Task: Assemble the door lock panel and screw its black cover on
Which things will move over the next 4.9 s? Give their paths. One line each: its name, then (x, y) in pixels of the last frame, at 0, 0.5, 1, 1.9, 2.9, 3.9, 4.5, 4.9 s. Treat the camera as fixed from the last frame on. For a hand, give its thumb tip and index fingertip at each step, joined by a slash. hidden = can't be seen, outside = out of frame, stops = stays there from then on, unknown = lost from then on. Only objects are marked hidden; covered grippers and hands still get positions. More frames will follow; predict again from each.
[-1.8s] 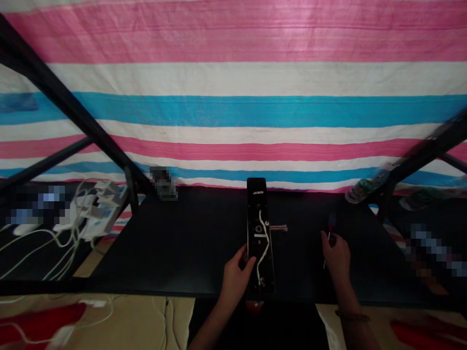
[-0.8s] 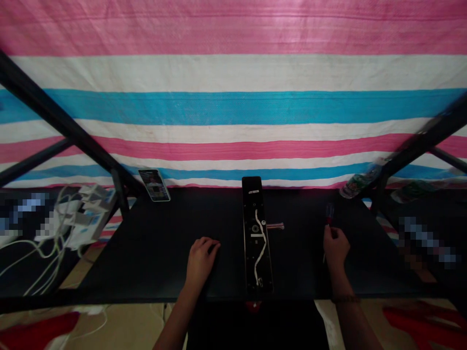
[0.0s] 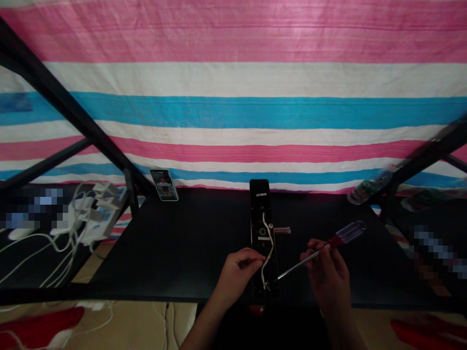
screwdriver with purple and red handle: (327, 247) (330, 249) (339, 255) (348, 276) (359, 300) (331, 268) (355, 249) (339, 205)
small black screw: (264, 260) (264, 254) (267, 255) (262, 262) (262, 247) (275, 260) (280, 222) (279, 188)
left hand: (263, 260)/(265, 260) (264, 255)/(264, 253) (266, 255)/(266, 252) (260, 261)/(257, 257) (257, 244)/(260, 247) (275, 262)/(273, 256) (273, 245)/(273, 237) (262, 241)/(253, 224)
right hand: (322, 248)/(317, 247) (321, 250)/(318, 246) (326, 256)/(324, 253) (325, 273)/(321, 271) (332, 290)/(330, 285) (330, 268)/(325, 261) (342, 242)/(337, 240) (316, 199)/(313, 198)

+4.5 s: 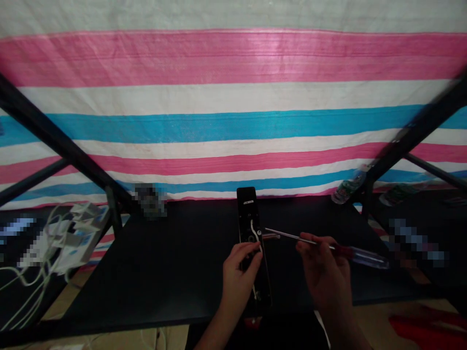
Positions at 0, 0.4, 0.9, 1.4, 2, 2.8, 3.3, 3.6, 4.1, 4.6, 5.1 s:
screwdriver with purple and red handle: (328, 247) (311, 208) (284, 186) (281, 186) (264, 173) (262, 174) (264, 171) (265, 173) (265, 173) (263, 172) (268, 172)
small black screw: (264, 228) (261, 195) hidden hidden hidden hidden hidden hidden hidden hidden hidden
left hand: (260, 252)/(260, 244) (251, 249)/(242, 233) (246, 249)/(239, 233) (247, 249)/(239, 233) (248, 251)/(240, 234) (248, 253)/(240, 235) stops
right hand: (320, 242)/(316, 240) (295, 203)/(293, 202) (272, 183)/(265, 189) (270, 184)/(265, 189) (257, 179)/(257, 180) (253, 178)/(255, 176) (254, 176)/(255, 174) (253, 177)/(258, 179) (254, 176)/(258, 178) (252, 175)/(256, 178) (256, 176)/(259, 179)

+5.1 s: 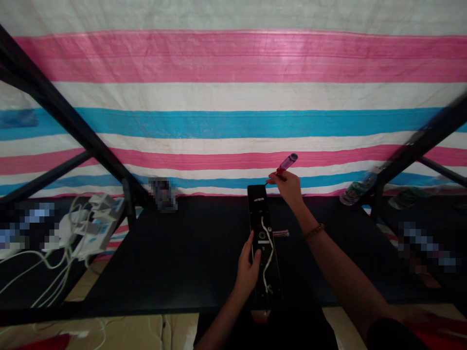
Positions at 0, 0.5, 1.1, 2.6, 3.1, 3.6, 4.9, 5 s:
screwdriver with purple and red handle: (281, 170) (290, 182) (326, 250) (323, 258) (321, 260) (322, 254) (298, 256) (299, 256)
small black screw: hidden hidden hidden (258, 251) (257, 253) (261, 257) (272, 264) (273, 266)
left hand: (258, 250)/(253, 233) (258, 253)/(252, 234) (231, 249)/(234, 247) (256, 251)/(257, 250) (255, 251)/(256, 251) (261, 256)/(262, 257) (270, 267)/(274, 267) (272, 270)/(276, 269)
right hand: (269, 173)/(271, 177) (278, 179)/(278, 183) (309, 239)/(306, 239) (305, 255)/(302, 254) (302, 256)/(298, 255) (306, 253)/(301, 251) (296, 252)/(297, 252) (296, 251)/(298, 251)

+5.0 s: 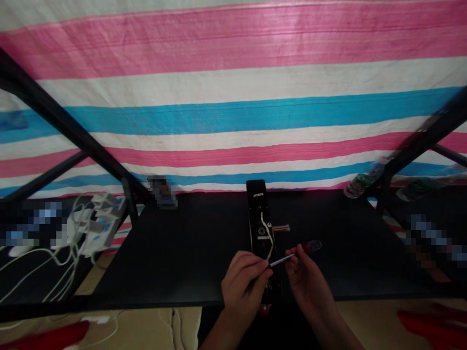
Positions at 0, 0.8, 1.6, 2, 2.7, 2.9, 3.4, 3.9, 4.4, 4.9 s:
screwdriver with purple and red handle: (298, 253) (304, 252) (318, 253) (317, 252) (313, 204) (289, 199) (282, 193) (303, 198) (295, 200) (295, 200)
small black screw: (269, 265) (268, 257) (267, 250) (266, 251) (264, 201) hidden hidden hidden hidden hidden
left hand: (268, 269)/(271, 269) (264, 260)/(269, 255) (267, 249)/(273, 246) (266, 250)/(274, 250) (258, 245)/(252, 227) (258, 247)/(251, 229) stops
right hand: (295, 248)/(296, 248) (302, 249)/(301, 248) (315, 249)/(310, 250) (313, 249)/(310, 248) (292, 200)/(288, 201) (273, 197)/(268, 200) (268, 192)/(264, 196) (287, 197)/(284, 201) (281, 200)/(278, 204) (281, 200)/(278, 203)

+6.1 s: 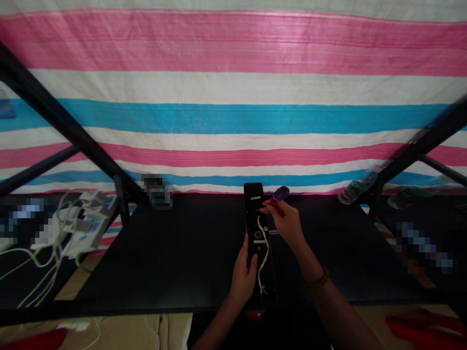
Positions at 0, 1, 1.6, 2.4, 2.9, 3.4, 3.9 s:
screwdriver with purple and red handle: (274, 201) (287, 202) (281, 201) (286, 202) (282, 203) (279, 202) (278, 204)

